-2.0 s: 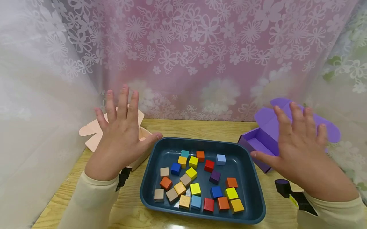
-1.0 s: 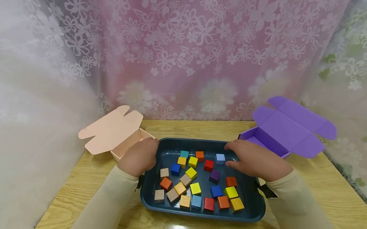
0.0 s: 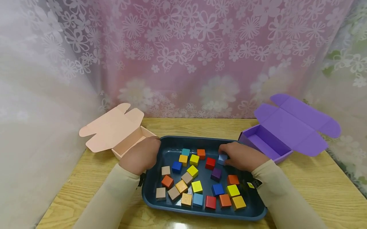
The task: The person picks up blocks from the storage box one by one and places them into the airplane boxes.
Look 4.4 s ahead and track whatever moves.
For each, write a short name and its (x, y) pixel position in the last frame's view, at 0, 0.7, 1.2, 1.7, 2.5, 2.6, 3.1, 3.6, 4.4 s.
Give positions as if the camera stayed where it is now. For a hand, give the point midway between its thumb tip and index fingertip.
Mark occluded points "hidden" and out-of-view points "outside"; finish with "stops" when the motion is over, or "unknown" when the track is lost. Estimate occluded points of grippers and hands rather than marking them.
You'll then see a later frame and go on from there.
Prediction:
light blue block: (222, 158) (237, 139) (256, 133) (250, 137) hidden hidden hidden (247, 138) (247, 138)
right hand: (224, 161) (237, 140) (261, 134) (256, 142) (256, 140) (256, 140) (255, 134) (220, 151) (211, 166)

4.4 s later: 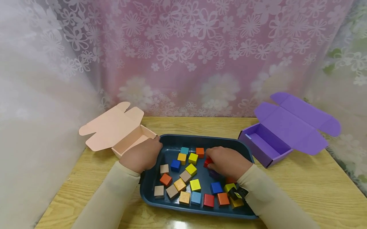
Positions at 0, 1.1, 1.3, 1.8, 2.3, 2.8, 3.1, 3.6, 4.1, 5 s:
red block: (208, 162) (250, 128) (254, 130) (250, 134) stops
dark purple block: (214, 174) (214, 174) (214, 174) (214, 174) (214, 174) (212, 171) (214, 168) (247, 134) hidden hidden
right hand: (210, 165) (255, 129) (259, 133) (256, 137) (248, 132) (215, 175) (218, 172) (248, 136) (263, 131) (257, 134)

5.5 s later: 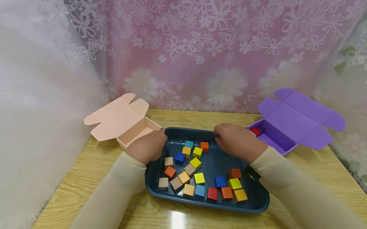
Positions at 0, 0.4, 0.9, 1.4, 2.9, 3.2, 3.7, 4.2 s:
orange block: (204, 146) (209, 142) (214, 137) (221, 132) (259, 136) stops
right hand: (219, 139) (207, 151) (207, 149) (224, 133) (264, 137) (265, 132) (213, 146) (200, 152)

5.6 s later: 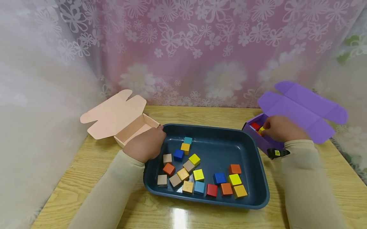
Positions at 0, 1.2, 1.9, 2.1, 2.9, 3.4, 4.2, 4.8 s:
yellow block: (194, 160) (194, 160) (196, 157) (200, 149) (271, 116) (269, 123) (265, 126) (265, 126)
right hand: (266, 133) (206, 145) (198, 159) (203, 152) (274, 120) (272, 127) (269, 128) (206, 131)

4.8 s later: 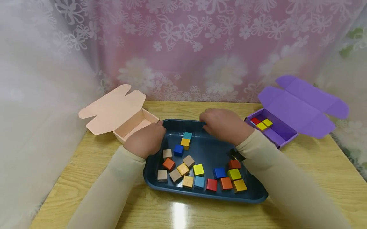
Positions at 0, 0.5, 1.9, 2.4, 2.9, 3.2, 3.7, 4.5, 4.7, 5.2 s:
teal block: (188, 135) (187, 134) (270, 124) (264, 130) (264, 131) (265, 131) (265, 132) (265, 132) hidden hidden
golden yellow block: (185, 143) (185, 143) (185, 143) (185, 143) (185, 143) (185, 143) (185, 143) (190, 140) (201, 128) (264, 116)
right hand: (207, 126) (191, 137) (274, 128) (273, 134) (266, 128) (262, 123) (198, 136) (193, 142) (203, 130) (263, 119)

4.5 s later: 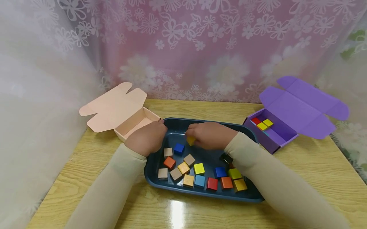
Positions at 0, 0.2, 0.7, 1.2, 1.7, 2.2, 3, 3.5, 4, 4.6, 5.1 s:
golden yellow block: (191, 139) (202, 127) (265, 116) (273, 129) hidden hidden (269, 131) stops
yellow block: (199, 169) (199, 169) (199, 169) (199, 169) (199, 169) (199, 169) (197, 171) (201, 167) (240, 120) (278, 118) (273, 125)
right hand: (194, 142) (205, 130) (265, 120) (276, 133) (276, 131) (248, 124) (200, 171) (207, 168) (242, 125) (282, 123) (277, 132)

